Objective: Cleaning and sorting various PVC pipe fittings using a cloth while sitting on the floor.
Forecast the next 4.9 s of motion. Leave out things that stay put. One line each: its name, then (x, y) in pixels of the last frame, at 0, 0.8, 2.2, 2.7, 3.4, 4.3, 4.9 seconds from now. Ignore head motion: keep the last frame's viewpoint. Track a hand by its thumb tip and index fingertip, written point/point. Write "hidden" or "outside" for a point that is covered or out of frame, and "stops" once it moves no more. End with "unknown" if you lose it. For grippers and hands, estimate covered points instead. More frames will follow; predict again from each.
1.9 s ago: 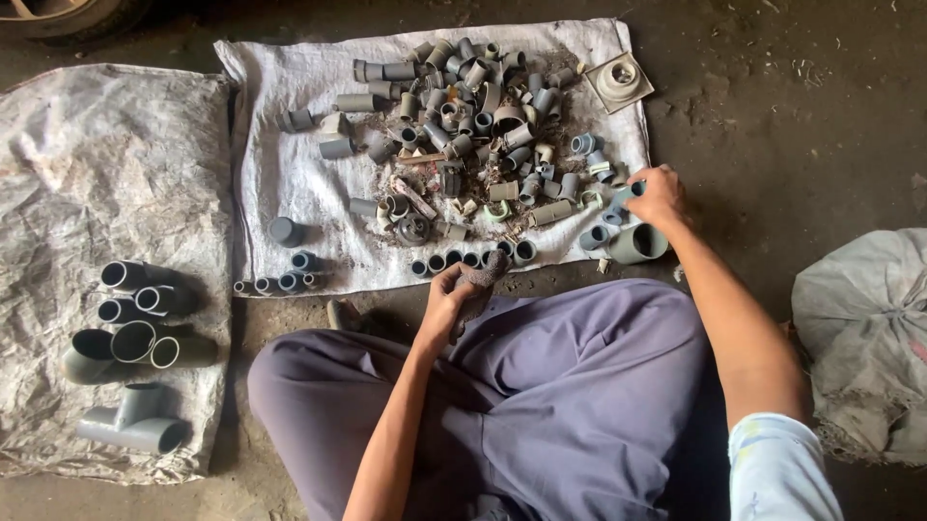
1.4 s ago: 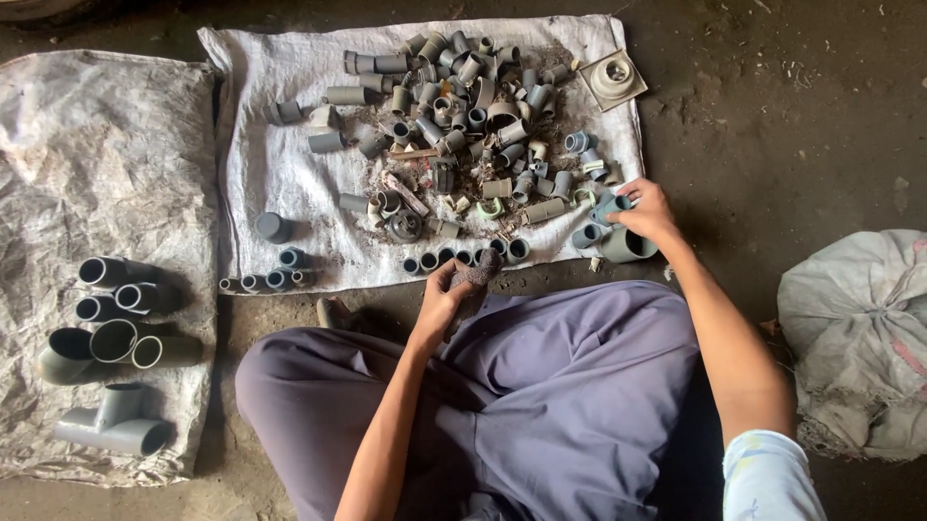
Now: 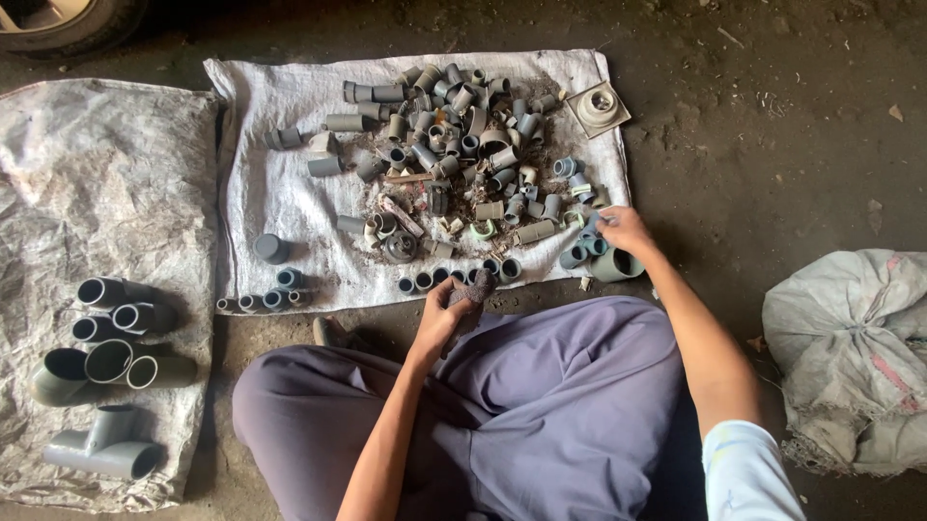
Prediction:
dark grey-brown cloth: (471, 294) (470, 294) (562, 226) (574, 216) (567, 216) (545, 212) (544, 208)
left hand: (480, 308)/(477, 301) (481, 308)/(477, 300) (470, 292)/(447, 266) (451, 292)/(459, 275) (460, 286)/(453, 271) stops
right hand: (594, 222)/(596, 212) (601, 226)/(598, 219) (556, 180)/(565, 168) (535, 242)/(530, 228) (529, 245)/(531, 226) (534, 238)/(534, 231) (538, 229)/(537, 229)

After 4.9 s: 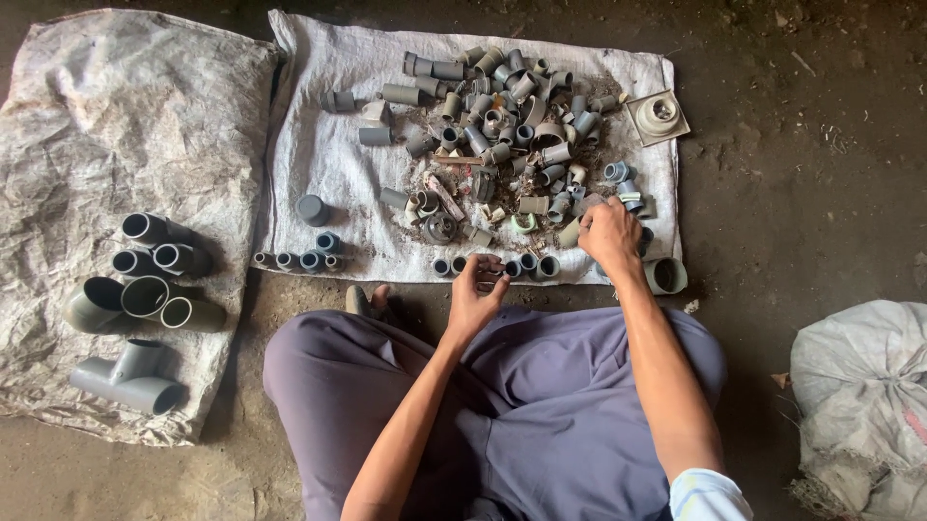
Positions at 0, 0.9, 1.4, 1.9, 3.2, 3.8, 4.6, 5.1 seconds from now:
dark grey-brown cloth: (594, 208) (630, 197) (618, 215) (519, 267) (524, 278) (524, 287) (503, 298) (508, 290)
beige PVC pipe fitting: (572, 232) (596, 216) (567, 223) (473, 261) (498, 271) (493, 267) (480, 265) (480, 267)
left hand: (506, 277)/(499, 262) (506, 280)/(498, 264) (517, 277)/(510, 268) (483, 259)/(490, 254) (499, 270)/(509, 263) (484, 263)/(497, 255) (462, 263)/(486, 266) (463, 261)/(487, 273)
right hand: (584, 229)/(583, 228) (610, 218)/(612, 217) (589, 229)/(593, 231) (491, 276)/(497, 276) (512, 265)/(515, 251) (503, 276)/(505, 268) (483, 288)/(483, 285) (489, 284)/(487, 279)

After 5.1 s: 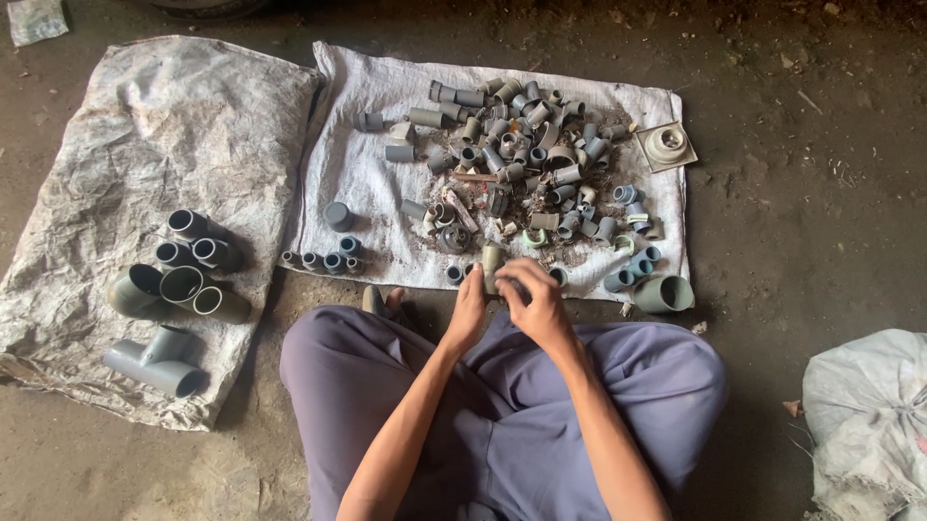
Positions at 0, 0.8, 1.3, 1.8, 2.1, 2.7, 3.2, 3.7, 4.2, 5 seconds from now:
dark grey-brown cloth: (516, 288) (510, 294) (532, 275) (530, 281) (518, 296) (537, 268) (527, 277) (524, 291) (517, 300) (525, 289)
beige PVC pipe fitting: (491, 266) (489, 265) (505, 274) (505, 271) (494, 266) (513, 275) (499, 267) stops
left hand: (476, 265)/(498, 278) (470, 268)/(490, 277) (500, 272)/(515, 288) (498, 270)/(511, 270) (486, 265)/(497, 263) (507, 271)/(517, 267) (495, 268)/(502, 267) (490, 264)/(491, 267) stops
right hand: (498, 282)/(497, 278) (491, 290)/(489, 287) (522, 261)/(522, 256) (517, 265)/(519, 261) (501, 291)/(498, 285) (524, 253)/(524, 251) (511, 265)/(510, 262) (504, 281)/(506, 278) (493, 297)/(493, 294) (506, 283)/(502, 277)

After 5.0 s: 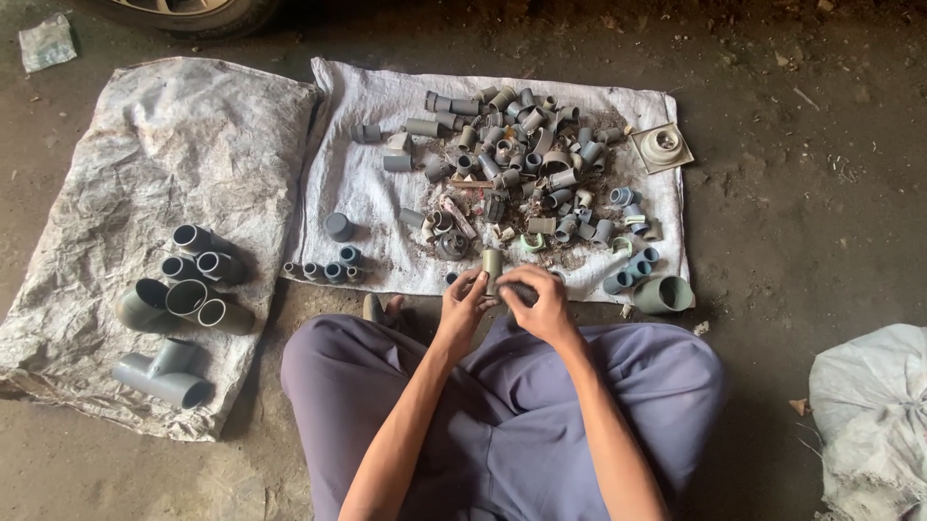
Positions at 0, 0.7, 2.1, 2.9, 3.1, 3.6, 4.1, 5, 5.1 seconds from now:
dark grey-brown cloth: (520, 294) (531, 281) (532, 277) (529, 292) (529, 292) (524, 296) (532, 283) (518, 301) (520, 303)
left hand: (486, 275)/(490, 270) (497, 279)/(507, 272) (501, 276)/(500, 276) (493, 275)/(497, 272) (490, 275)/(493, 273) (492, 272)/(492, 273) (496, 275)/(499, 276) (496, 291)/(493, 289) (498, 295)/(492, 295)
right hand: (501, 288)/(497, 283) (515, 268)/(516, 260) (520, 263)/(518, 259) (522, 274)/(516, 269) (507, 282)/(513, 267) (508, 288)/(503, 283) (521, 267)/(524, 256) (504, 288)/(504, 278) (502, 293)/(503, 285)

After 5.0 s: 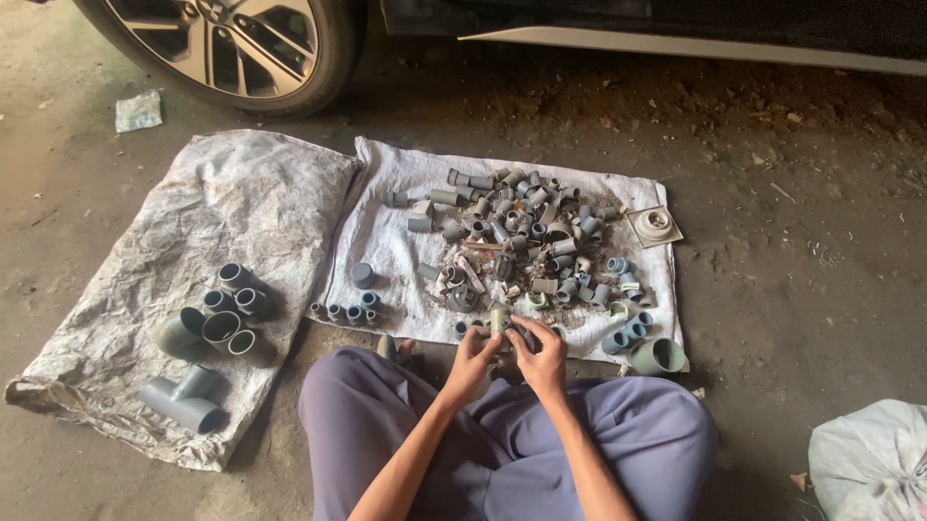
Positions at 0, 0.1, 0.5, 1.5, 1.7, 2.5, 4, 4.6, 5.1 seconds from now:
dark grey-brown cloth: (521, 340) (523, 342) (518, 343) (520, 337) (528, 337) (521, 346) (513, 353) (508, 358) (505, 356)
beige PVC pipe fitting: (498, 324) (498, 326) (492, 328) (492, 323) (504, 336) (496, 326) (484, 329) (477, 326) (469, 326)
left hand: (502, 334)/(499, 334) (503, 338)/(498, 339) (490, 332)/(489, 339) (487, 328)/(492, 318) (493, 337)/(502, 323) (490, 332)/(498, 319) (481, 324)/(485, 317) (471, 320)/(481, 308) (463, 320)/(475, 312)
right hand: (509, 328)/(510, 319) (507, 332)/(509, 325) (502, 332)/(504, 328) (510, 324)/(508, 319) (519, 319)/(518, 314) (502, 333)/(502, 329) (497, 350)/(493, 347) (492, 353)/(488, 350) (489, 351)/(484, 346)

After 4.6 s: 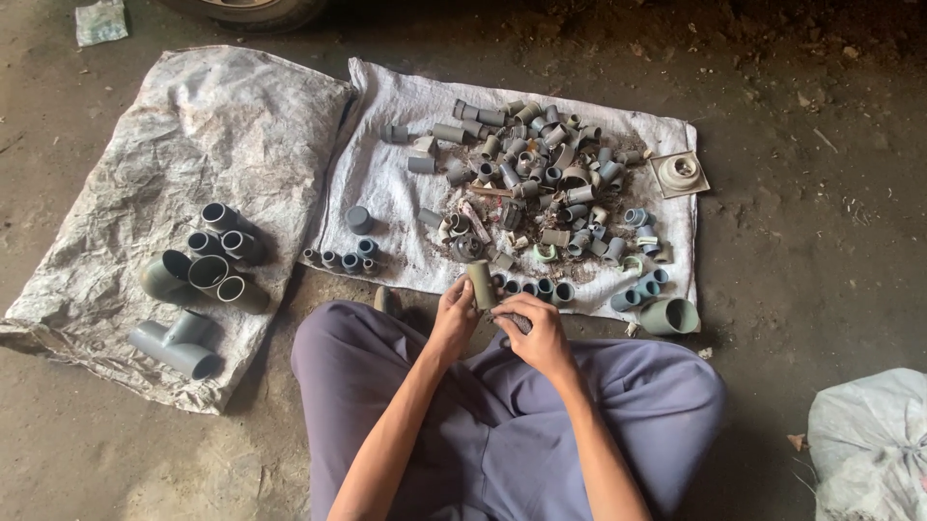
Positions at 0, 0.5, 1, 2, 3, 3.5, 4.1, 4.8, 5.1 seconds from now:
dark grey-brown cloth: (514, 323) (512, 321) (520, 312) (515, 313) (493, 328) (511, 324) (503, 326) (510, 323) (491, 335)
left hand: (475, 278)/(487, 264) (466, 277)/(479, 268) (476, 276)/(476, 258) (477, 279)/(477, 260) (478, 280)/(478, 260) (491, 285)/(492, 272) (486, 285)/(488, 276) (492, 286)/(493, 282) (493, 288)/(494, 286)
right hand: (497, 316)/(492, 314) (493, 314)/(488, 309) (501, 299)/(510, 298) (498, 305)/(506, 294) (488, 315)/(486, 307) (497, 309)/(498, 300) (491, 314)/(492, 303) (500, 313)/(500, 302) (488, 319)/(490, 307)

